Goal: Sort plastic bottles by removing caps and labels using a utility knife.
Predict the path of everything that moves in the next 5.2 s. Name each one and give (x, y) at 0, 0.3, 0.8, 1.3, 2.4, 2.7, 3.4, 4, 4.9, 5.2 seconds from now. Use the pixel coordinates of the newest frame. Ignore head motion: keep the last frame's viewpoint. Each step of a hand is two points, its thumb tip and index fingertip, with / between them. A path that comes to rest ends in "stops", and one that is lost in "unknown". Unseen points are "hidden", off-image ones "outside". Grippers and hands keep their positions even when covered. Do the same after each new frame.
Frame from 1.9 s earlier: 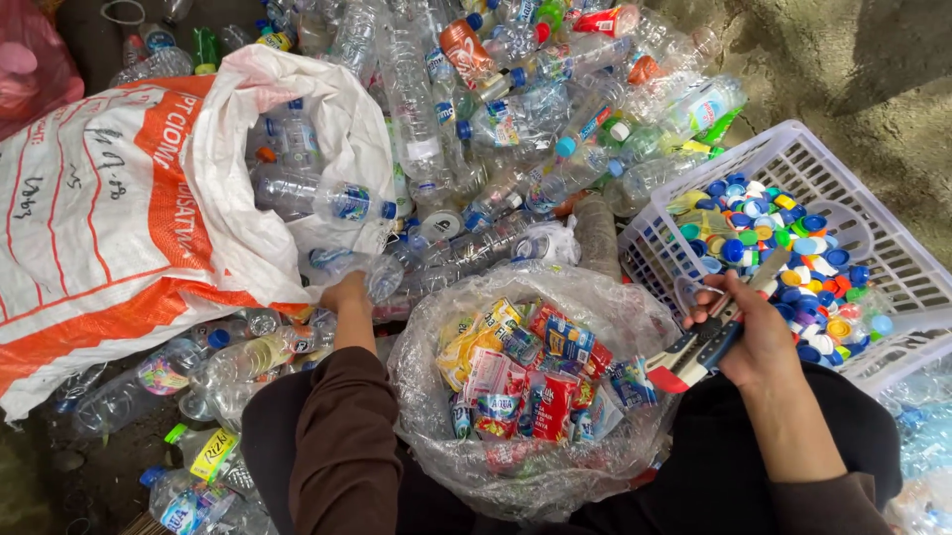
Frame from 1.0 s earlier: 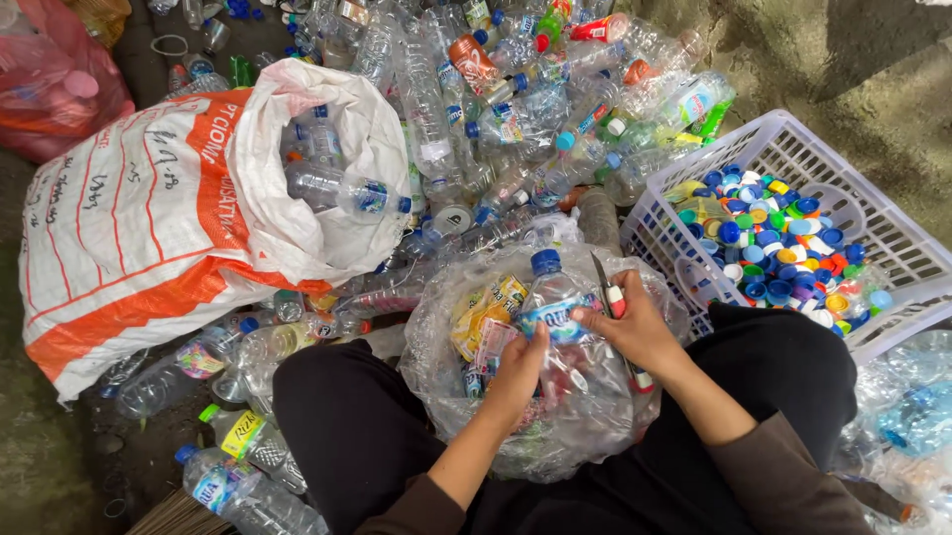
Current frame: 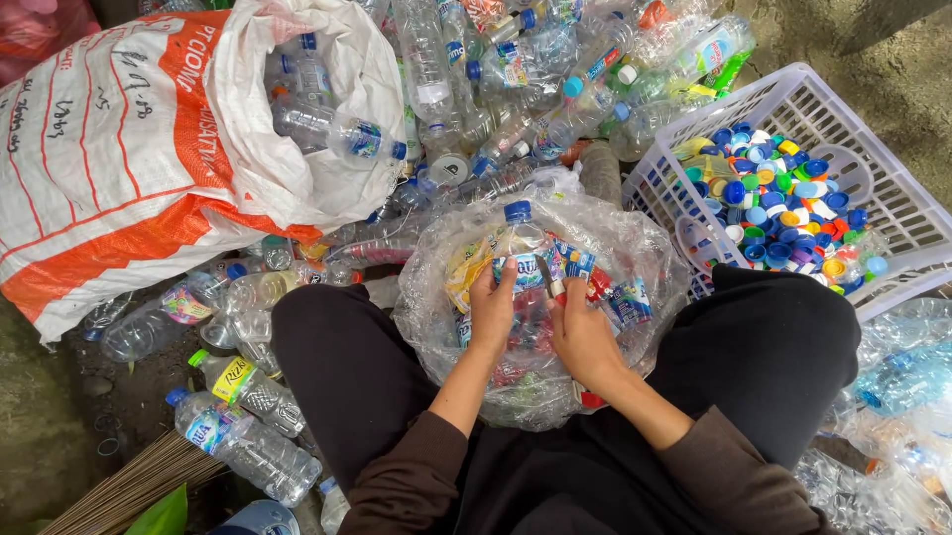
utility knife: (564, 320) (560, 318) (550, 317) (546, 322) (593, 313) (592, 315) (603, 299) (614, 296) (602, 282) (588, 287)
clear plastic bottle: (524, 290) (526, 289) (524, 283) (515, 282) (530, 301) (534, 300) (546, 287) (544, 293) stops
blue bottle cap: (518, 213) (522, 214) (518, 210) (507, 203) (524, 211) (533, 212) (563, 214) (556, 225) (552, 215) (547, 217)
blue and white bottle label: (522, 270) (523, 271) (524, 271) (519, 267) (510, 273) (520, 274) (573, 284) (578, 297) (575, 281) (567, 277)
left hand: (511, 260)/(518, 271) (520, 262)/(525, 276) (516, 265)/(522, 272) (503, 258)/(509, 275) (480, 252)/(509, 252) (534, 275)/(501, 270) (545, 289)/(543, 263) (534, 289)/(534, 269) (529, 282)/(526, 272) (526, 284)/(522, 273)
right hand: (552, 304)/(559, 294) (548, 302)/(556, 294) (540, 310)/(547, 302) (538, 321)/(545, 319) (574, 284)/(567, 288) (577, 281)/(574, 290) (574, 285)/(584, 263) (575, 297)/(586, 277) (558, 294)/(579, 299) (553, 287)/(573, 300)

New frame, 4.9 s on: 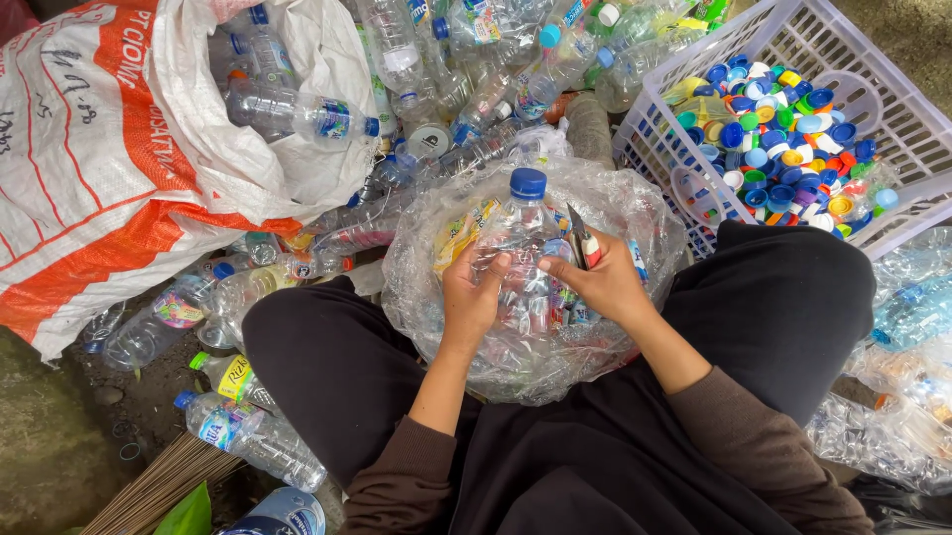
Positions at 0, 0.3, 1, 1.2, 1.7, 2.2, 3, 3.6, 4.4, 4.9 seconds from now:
utility knife: (588, 248) (573, 256) (565, 265) (585, 243) (616, 240) (609, 230) (835, 196) (693, 265) (650, 291) (631, 303)
clear plastic bottle: (524, 260) (521, 264) (475, 254) (475, 254) (504, 256) (534, 274) (562, 298) (588, 283) hidden hidden
blue bottle cap: (528, 183) (524, 185) (450, 170) (449, 164) (538, 198) (578, 237) hidden hidden hidden hidden
blue and white bottle label: (556, 253) (548, 249) (536, 260) (551, 242) (568, 316) (568, 316) hidden hidden hidden hidden
left hand: (510, 257)/(507, 247) (509, 259)/(504, 248) (458, 234)/(460, 235) (451, 229)/(452, 230) (509, 252)/(491, 244) (536, 277)/(517, 266) (546, 307)/(543, 301) (565, 287)/(547, 243) (554, 297)/(532, 270) (541, 283)/(534, 291)
right hand: (543, 266)/(565, 269) (537, 259)/(559, 270) (531, 264)/(549, 271) (547, 246)/(577, 258) (585, 211)/(576, 212) (577, 237)/(577, 227) (833, 155)/(880, 116) (677, 284)/(673, 247) unknown

